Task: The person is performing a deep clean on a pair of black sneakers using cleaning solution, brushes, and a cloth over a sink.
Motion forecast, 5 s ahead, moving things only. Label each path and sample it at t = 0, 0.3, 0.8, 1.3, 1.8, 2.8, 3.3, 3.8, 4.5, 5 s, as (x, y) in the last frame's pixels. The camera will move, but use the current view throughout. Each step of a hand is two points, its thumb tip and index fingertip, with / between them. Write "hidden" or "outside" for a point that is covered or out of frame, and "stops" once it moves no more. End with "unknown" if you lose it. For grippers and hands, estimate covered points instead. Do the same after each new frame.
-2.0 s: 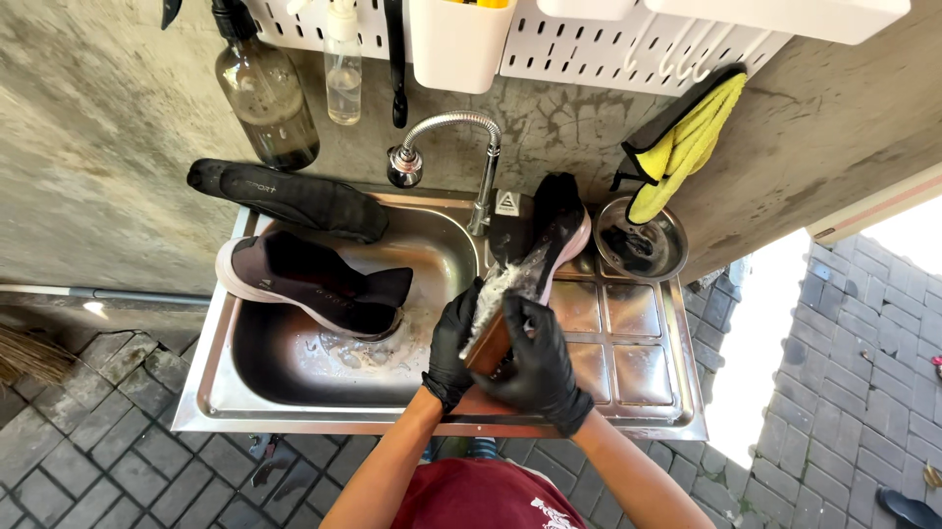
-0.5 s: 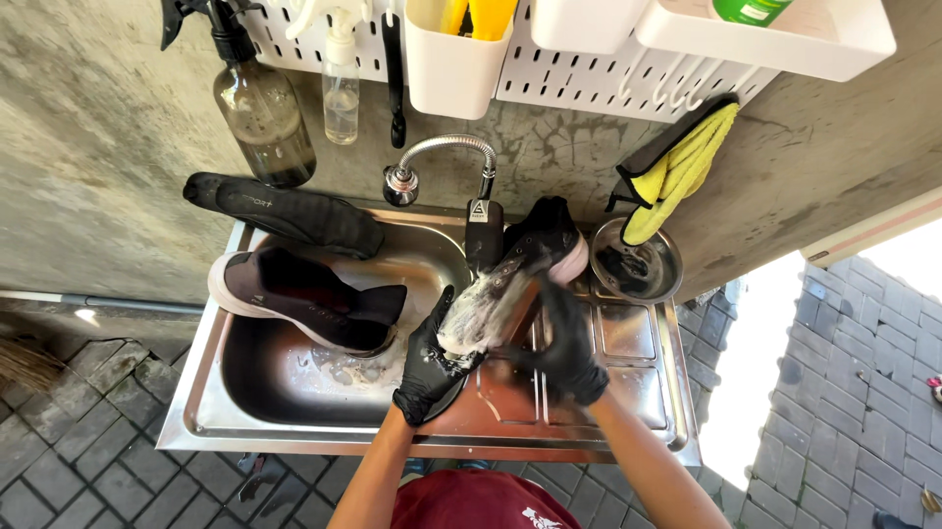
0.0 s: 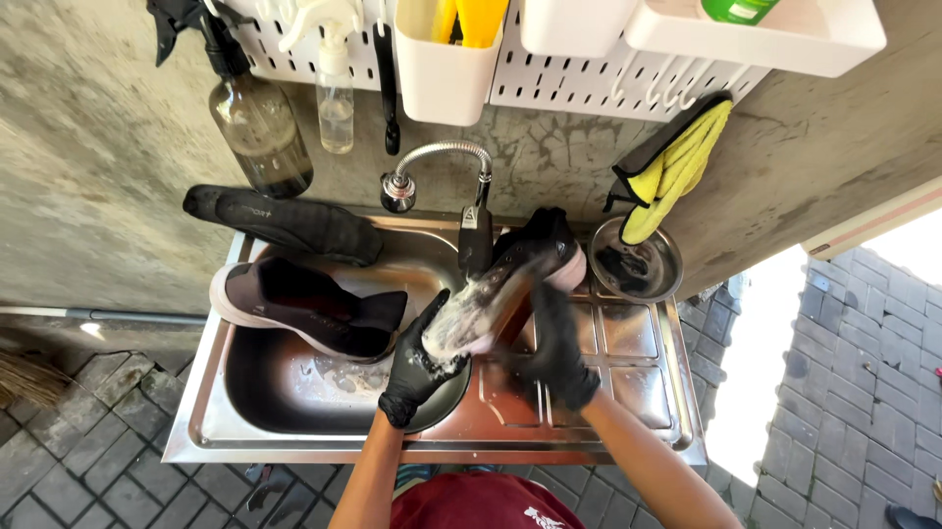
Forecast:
soapy black sneaker with white sole: (500, 291) (501, 291) (504, 295) (511, 296) (502, 294) (502, 296) (502, 292) (507, 290) (506, 289) (521, 293)
wooden scrub brush: (512, 316) (498, 321) (547, 268) (543, 273) (499, 346) (555, 288) (509, 339) (500, 337) (506, 319) (487, 366)
left hand: (471, 353)/(445, 288) (477, 357)/(451, 290) (485, 370)/(456, 295) (484, 376)/(454, 297) (476, 369)/(442, 295) (483, 366)/(448, 295) (483, 370)/(441, 291) (485, 370)/(441, 295) (490, 365)/(436, 290) (489, 363)/(462, 297)
right hand: (488, 350)/(529, 276) (478, 354)/(515, 278) (519, 291)/(576, 237) (518, 292)/(572, 237) (476, 385)/(507, 299) (533, 303)/(589, 248) (480, 364)/(522, 294) (479, 357)/(520, 292) (483, 350)/(535, 274) (459, 398)/(500, 322)

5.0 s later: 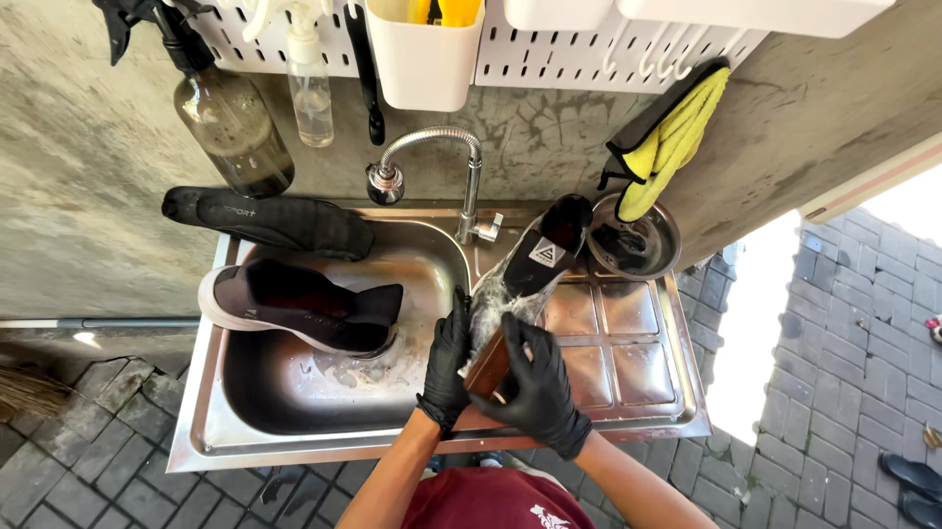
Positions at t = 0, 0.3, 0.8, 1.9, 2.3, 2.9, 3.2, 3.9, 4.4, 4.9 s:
soapy black sneaker with white sole: (521, 282) (521, 284) (529, 286) (519, 303) (529, 337) (542, 302) (522, 304) stops
wooden scrub brush: (492, 360) (495, 350) (506, 339) (639, 243) (629, 241) (636, 235) (640, 257) (587, 263) (582, 269) (555, 272)
left hand: (492, 355)/(462, 291) (487, 348)/(458, 292) (481, 330)/(455, 291) (562, 250)/(549, 222) (557, 243)/(542, 222) (552, 245)/(534, 234) (539, 253)/(521, 248) (525, 245)/(529, 252) (522, 238)/(534, 253) (494, 233)/(520, 249)
right hand: (465, 393)/(502, 315) (474, 377)/(511, 308) (485, 369)/(514, 296) (621, 258)/(671, 210) (602, 258)/(653, 207) (610, 242)/(653, 212) (654, 257)/(656, 236) (566, 324)/(585, 246) (558, 308)/(591, 236) (545, 307)/(557, 238)

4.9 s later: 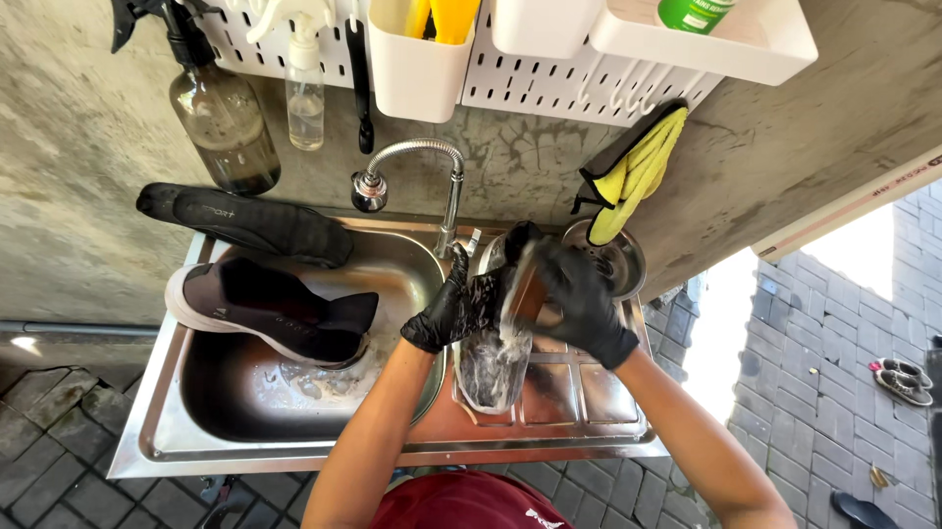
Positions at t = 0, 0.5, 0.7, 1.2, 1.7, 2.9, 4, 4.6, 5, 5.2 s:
soapy black sneaker with white sole: (497, 323) (494, 323) (494, 321) (492, 322) (492, 321) (493, 315) (501, 300) (499, 302) (496, 303) (487, 306)
wooden scrub brush: (524, 288) (505, 306) (502, 340) (519, 285) (527, 294) (502, 343) (499, 354) (534, 345) (527, 356) (517, 327)
left hand: (468, 249)/(492, 267) (439, 251)/(483, 272) (442, 237)/(496, 260) (435, 234)/(513, 261) (444, 244)/(499, 251) (503, 272)/(506, 279) (515, 280)/(498, 258) (491, 329)/(482, 282) (505, 393)/(470, 307) (469, 389)/(433, 310)
right hand: (513, 323)/(527, 255) (493, 347)/(488, 280) (490, 377)/(481, 320) (507, 324)/(531, 250) (511, 340)/(536, 260) (485, 376)/(488, 321) (482, 395)/(499, 321) (516, 373)/(550, 314) (514, 390)/(534, 323) (499, 360)/(528, 296)

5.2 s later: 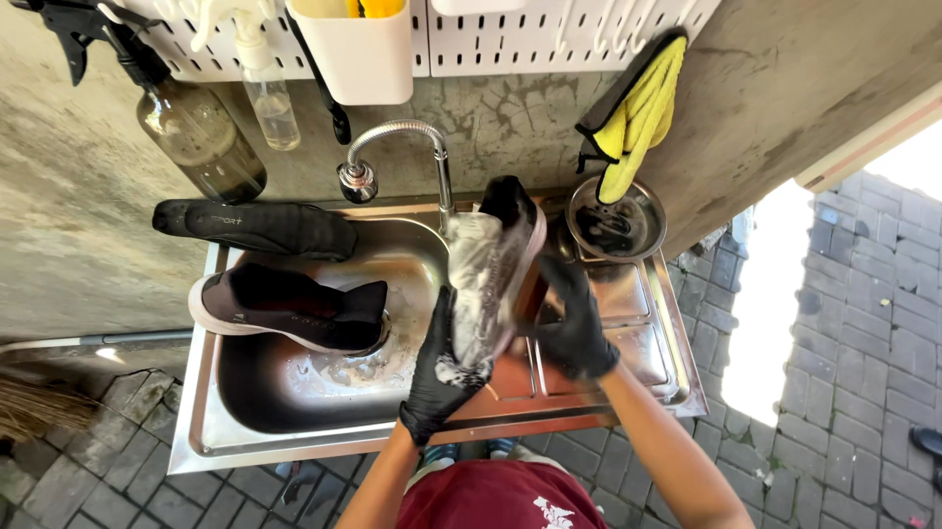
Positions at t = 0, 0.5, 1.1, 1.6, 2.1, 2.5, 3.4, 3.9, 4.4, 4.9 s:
soapy black sneaker with white sole: (493, 276) (476, 279) (481, 286) (474, 283) (463, 289) (461, 274) (452, 284) stops
wooden scrub brush: (527, 294) (470, 318) (490, 322) (495, 325) (526, 278) (548, 268) (548, 277) (533, 279) (501, 308) (543, 297)
left hand: (484, 362)/(439, 287) (476, 350)/(418, 288) (447, 353)/(424, 279) (435, 346)/(409, 275) (415, 350)/(393, 276) (396, 318)/(372, 272) (444, 320)/(423, 305) (448, 317)/(425, 312) (440, 310)/(434, 310) (443, 318)/(417, 307)
right hand: (512, 329)/(535, 261) (448, 361)/(467, 280) (472, 356)/(489, 283) (472, 351)/(495, 279) (507, 300)/(549, 247) (540, 282)/(568, 242) (525, 287)/(576, 240) (507, 298)/(559, 240) (479, 338)/(508, 269) (511, 312)/(566, 256)

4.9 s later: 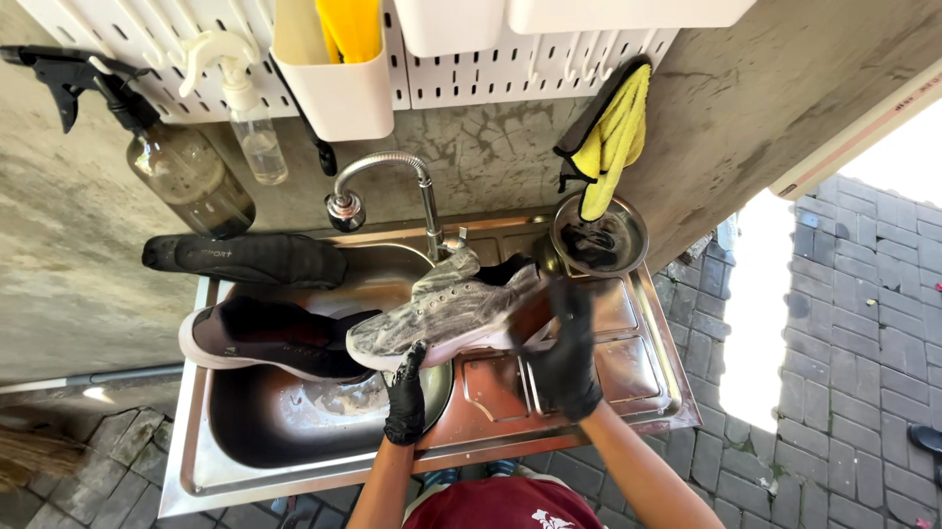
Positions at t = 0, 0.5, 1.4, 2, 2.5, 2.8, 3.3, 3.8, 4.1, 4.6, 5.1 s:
soapy black sneaker with white sole: (445, 312) (450, 313) (448, 312) (465, 313) (453, 304) (454, 306) (451, 315) (436, 334) (430, 332) (437, 330) (429, 331)
wooden scrub brush: (530, 314) (555, 270) (508, 286) (569, 289) (532, 346) (573, 311) (593, 241) (524, 308) (484, 303) (492, 296) (473, 300)
left hand: (434, 339)/(408, 329) (438, 347)/(422, 341) (448, 342)/(408, 334) (441, 324)/(383, 325) (446, 324)/(395, 303) (517, 368)/(461, 317) (500, 324)/(475, 298) (418, 308)/(424, 294) (424, 318)/(428, 306) (441, 325)/(447, 313) (417, 338)/(439, 320)
right hand: (499, 330)/(550, 273) (531, 275)/(588, 235) (484, 304)/(531, 259) (593, 303)/(584, 261) (518, 387)/(545, 307) (583, 322)/(583, 277) (572, 250)/(608, 213) (511, 341)/(534, 274) (468, 333)/(493, 269) (476, 322)/(502, 263) (459, 329)/(478, 264)

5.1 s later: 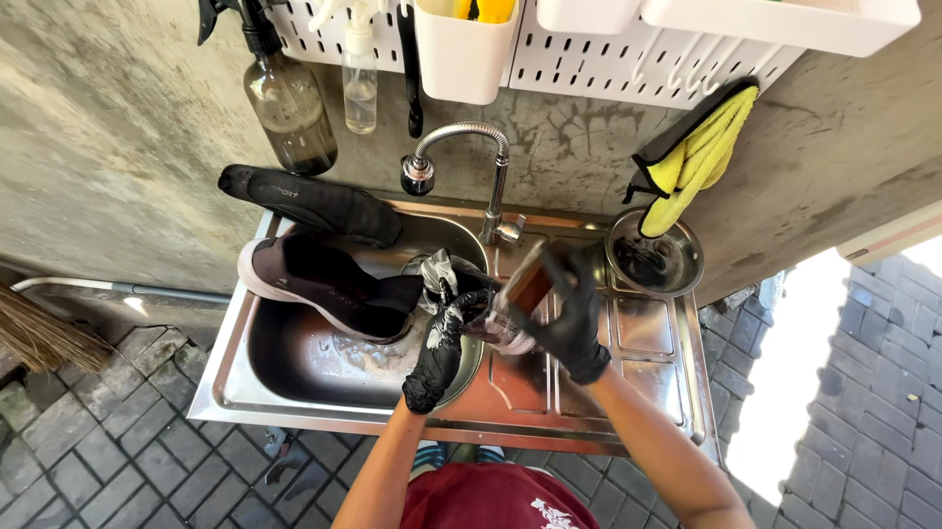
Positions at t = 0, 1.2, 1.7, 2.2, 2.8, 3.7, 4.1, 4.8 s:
soapy black sneaker with white sole: (471, 304) (463, 305) (460, 307) (460, 307) (529, 308) (531, 292) (538, 286) (535, 294)
wooden scrub brush: (525, 281) (487, 276) (492, 283) (506, 323) (608, 315) (575, 263) (530, 318) (561, 255)
left hand: (459, 308)/(482, 297) (445, 308)/(462, 297) (450, 329)/(450, 314) (467, 351)/(451, 307) (492, 379)/(501, 349) (499, 343)/(513, 299) (505, 338)/(520, 289) (504, 337)/(523, 290)
right hand: (505, 306)/(539, 246) (481, 302)/(484, 242) (481, 302)/(482, 254) (511, 352)/(496, 289) (624, 330)/(616, 288) (555, 280)/(593, 228) (518, 319)/(558, 275) (539, 261)/(553, 247)

